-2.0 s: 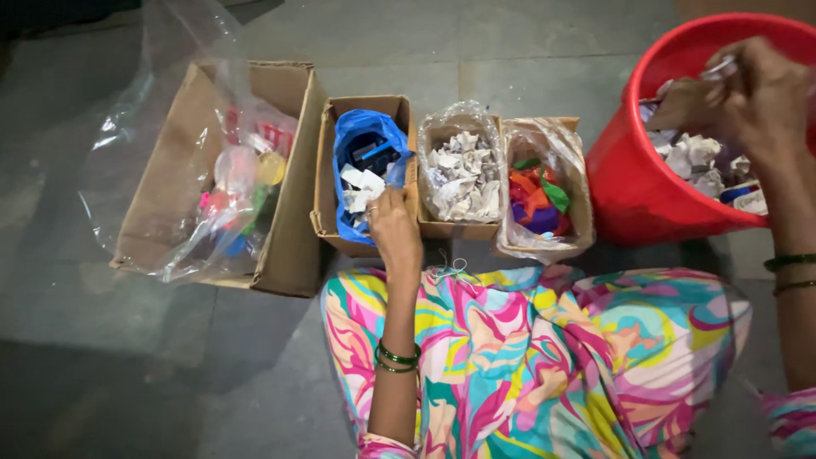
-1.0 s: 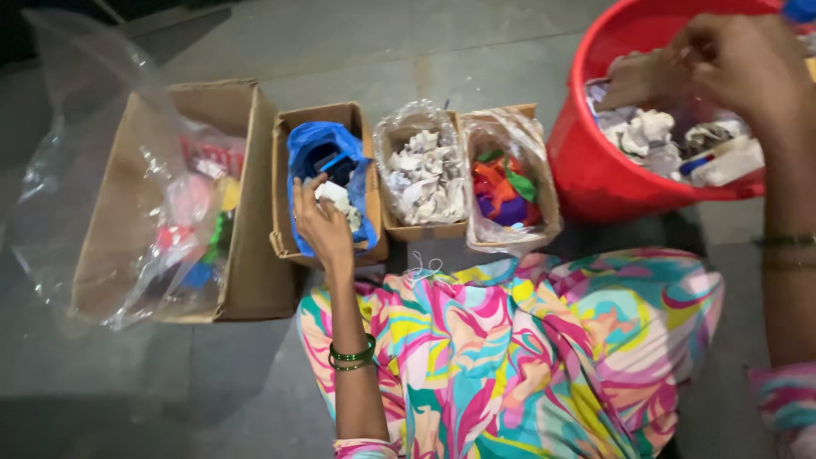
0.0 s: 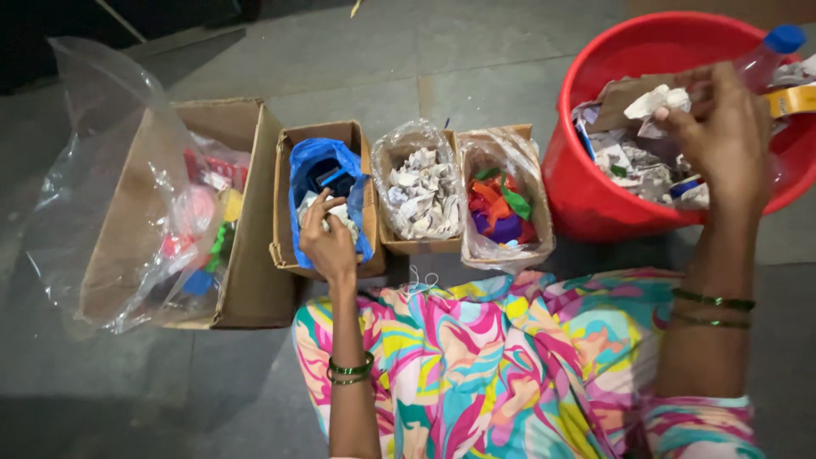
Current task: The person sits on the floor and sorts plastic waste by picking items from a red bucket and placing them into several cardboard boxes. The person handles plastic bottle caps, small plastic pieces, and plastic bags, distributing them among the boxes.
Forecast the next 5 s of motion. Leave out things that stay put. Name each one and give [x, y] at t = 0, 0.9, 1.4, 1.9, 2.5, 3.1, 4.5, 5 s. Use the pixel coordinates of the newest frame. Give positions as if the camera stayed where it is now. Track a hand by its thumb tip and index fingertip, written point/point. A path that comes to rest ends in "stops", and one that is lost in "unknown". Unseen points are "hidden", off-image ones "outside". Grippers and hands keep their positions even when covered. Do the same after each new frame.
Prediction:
crumpled white paper wad: [657, 106] [665, 83] [366, 122] [334, 208] [310, 214] [310, 214] hidden hidden
crumpled white paper piece: hidden hidden hidden [648, 172] [638, 112] [441, 176] [317, 190] [306, 189]
left hand: [329, 217]/[339, 199] [652, 112]/[657, 63] [370, 140]/[375, 104] [350, 198]/[332, 173] [542, 155]/[530, 113] [418, 152]/[446, 143] [319, 196]/[322, 177] [323, 193]/[326, 178]
right hand: [660, 115]/[692, 94] [734, 109]/[735, 96] [649, 174]/[659, 147] [654, 171]/[642, 152] [646, 124]/[663, 100] [638, 114]/[650, 100] [649, 162]/[653, 154] [662, 168]/[664, 145]

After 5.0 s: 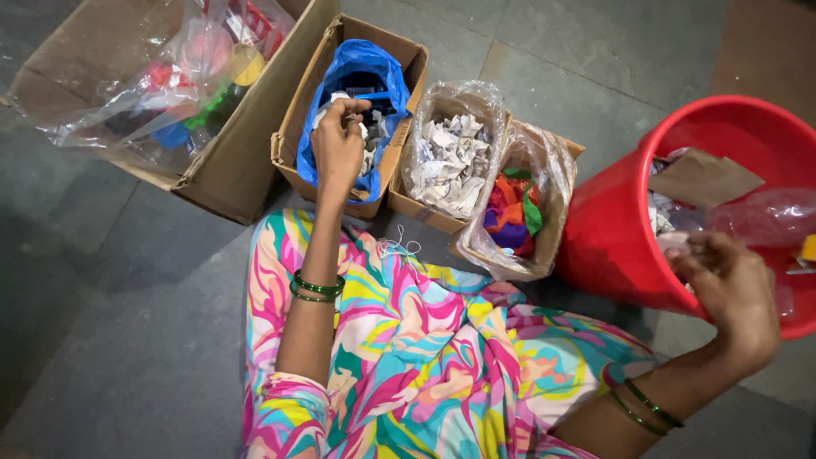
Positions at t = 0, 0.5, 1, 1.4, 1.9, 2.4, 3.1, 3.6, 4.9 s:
crumpled greyish paper piece: [675, 242] [738, 204] [462, 159] [358, 123] [373, 131] [375, 127] hidden hidden hidden
small white paper scrap: hidden hidden hidden hidden [677, 259] [727, 250] [601, 229] [364, 110] [333, 101]
left hand: [351, 121]/[363, 106] [393, 125]/[404, 109] [471, 163]/[484, 157] [382, 143]/[355, 99] [380, 149]/[375, 133] [376, 147]/[377, 139] [549, 186]/[592, 192] [346, 109]/[341, 126] [447, 145]/[459, 131]
right hand: [684, 263]/[694, 243] [723, 208]/[743, 207] [590, 196]/[616, 180] [678, 276]/[704, 241] [687, 282]/[679, 254] [746, 241]/[766, 230] [600, 232]/[607, 211] [675, 220]/[696, 205] [617, 197]/[647, 185]

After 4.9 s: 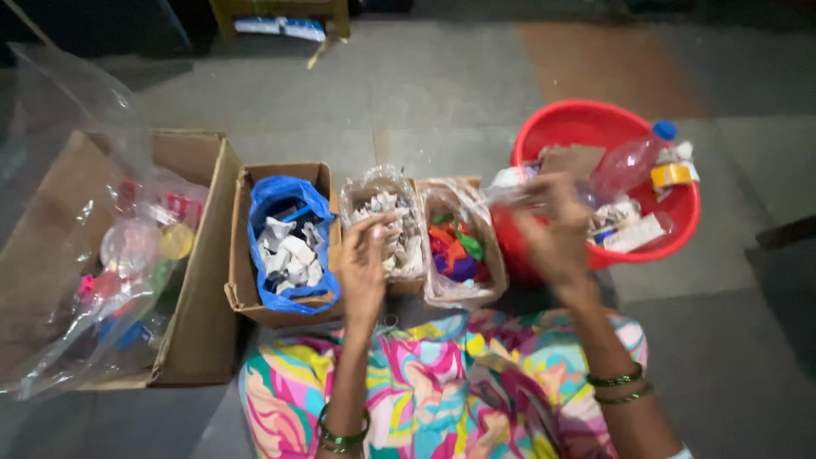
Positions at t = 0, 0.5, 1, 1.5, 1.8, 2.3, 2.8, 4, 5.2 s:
crumpled grey-white paper scrap: [513, 180] [276, 237] [285, 226] stops
left hand: [379, 227]/[383, 212] [287, 234]/[282, 238] [279, 251]/[285, 229] [284, 245]/[288, 231] [284, 245]/[287, 232] [286, 243]/[289, 233] [290, 248]/[292, 237] [289, 269]/[295, 234] [284, 252]/[289, 234]
right hand: [516, 206]/[529, 190] [561, 156]/[559, 151] [580, 204]/[578, 196] [572, 198]/[569, 184] [559, 182]/[573, 175] [577, 168]/[583, 162] [594, 140]/[590, 140] [588, 161]/[597, 178] [563, 165]/[583, 166]

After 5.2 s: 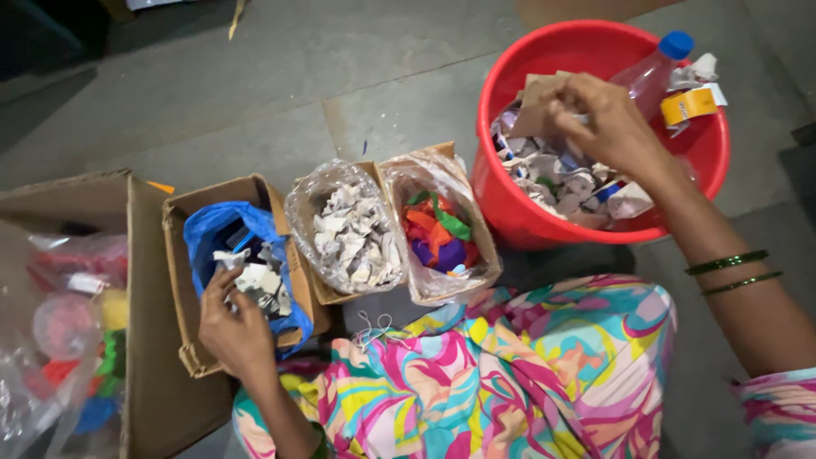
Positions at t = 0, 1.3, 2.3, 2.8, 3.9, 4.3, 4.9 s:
small crumpled paper ball: [576, 117] [394, 281] [312, 227] [344, 208] hidden hidden hidden
crumpled white paper sheet: hidden hidden hidden hidden [496, 145] [532, 149] [418, 296]
left hand: [233, 295]/[234, 272] [404, 279]/[400, 250] [282, 201]/[315, 238] [298, 232]/[297, 207] [235, 265]/[230, 247] [264, 281]/[269, 259] [398, 271]/[410, 247]
right hand: [546, 112]/[571, 107] [414, 291]/[420, 270] [493, 331]/[489, 293] [495, 325]/[488, 296] [513, 146]/[504, 130] [555, 171]/[554, 155] [430, 309]/[420, 278]

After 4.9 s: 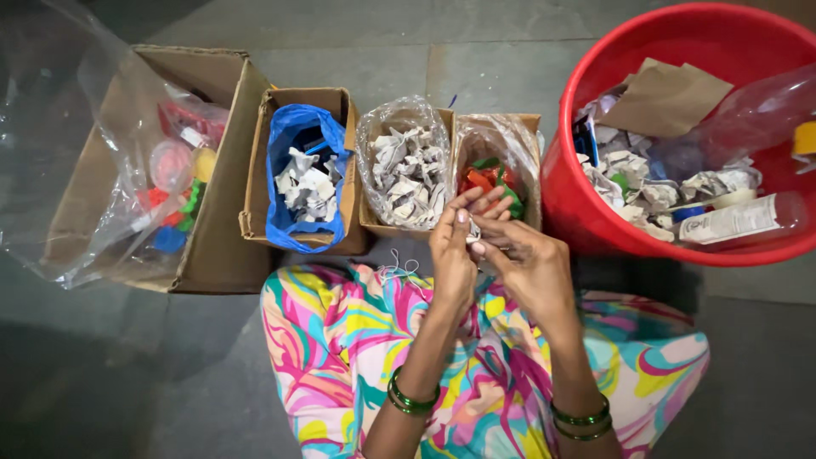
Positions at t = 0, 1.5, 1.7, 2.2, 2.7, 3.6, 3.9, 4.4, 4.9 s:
crumpled white paper sheet: [472, 232] [330, 164] [333, 170] [333, 170] [333, 170] hidden hidden hidden hidden
folded white paper scrap: hidden hidden hidden [639, 117] [659, 103] [568, 235] [517, 261] [360, 165] [377, 137]
green plastic strip: [621, 182] [621, 182] [621, 182] [621, 182] [651, 143] [629, 154] stops
left hand: [461, 206]/[481, 189] [326, 152]/[324, 138] [314, 164]/[314, 148] [307, 164]/[319, 158] [314, 169]/[325, 161] [488, 249]/[491, 219] [515, 259]/[525, 247] [358, 179]/[366, 161] [376, 148]/[376, 143]
right hand: [478, 249]/[480, 218] [671, 206]/[657, 190] [675, 120]/[674, 119] [655, 124]/[666, 116] [680, 102]/[656, 81] [585, 235]/[572, 205] [514, 275]/[521, 264] [469, 322]/[467, 297] [468, 330]/[459, 309]

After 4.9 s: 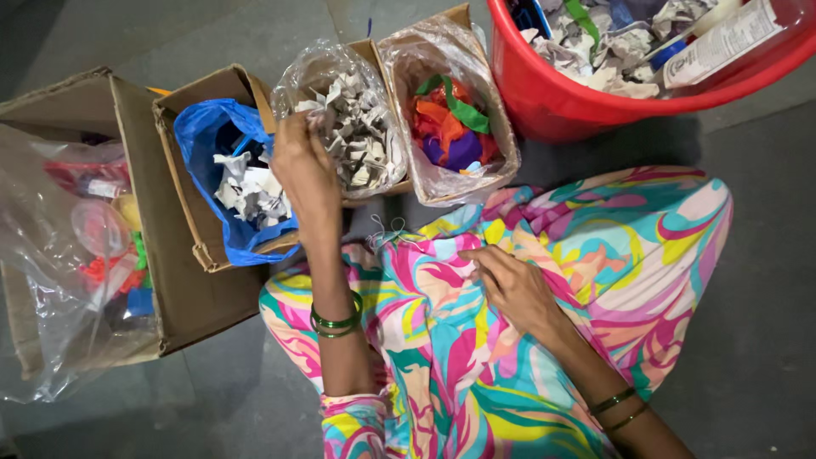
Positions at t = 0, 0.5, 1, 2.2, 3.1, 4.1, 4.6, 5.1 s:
green plastic strip: [581, 19] [581, 19] [581, 19] [581, 19] outside [462, 99] stops
left hand: [313, 124]/[312, 119] [395, 144]/[364, 111] [379, 128]/[352, 88] outside outside [456, 115]/[450, 111] [455, 114]/[456, 97] [445, 82]/[442, 51]
right hand: [481, 273]/[465, 257] [479, 274]/[467, 259] [476, 273]/[465, 257] [586, 4]/outside outside outside unknown

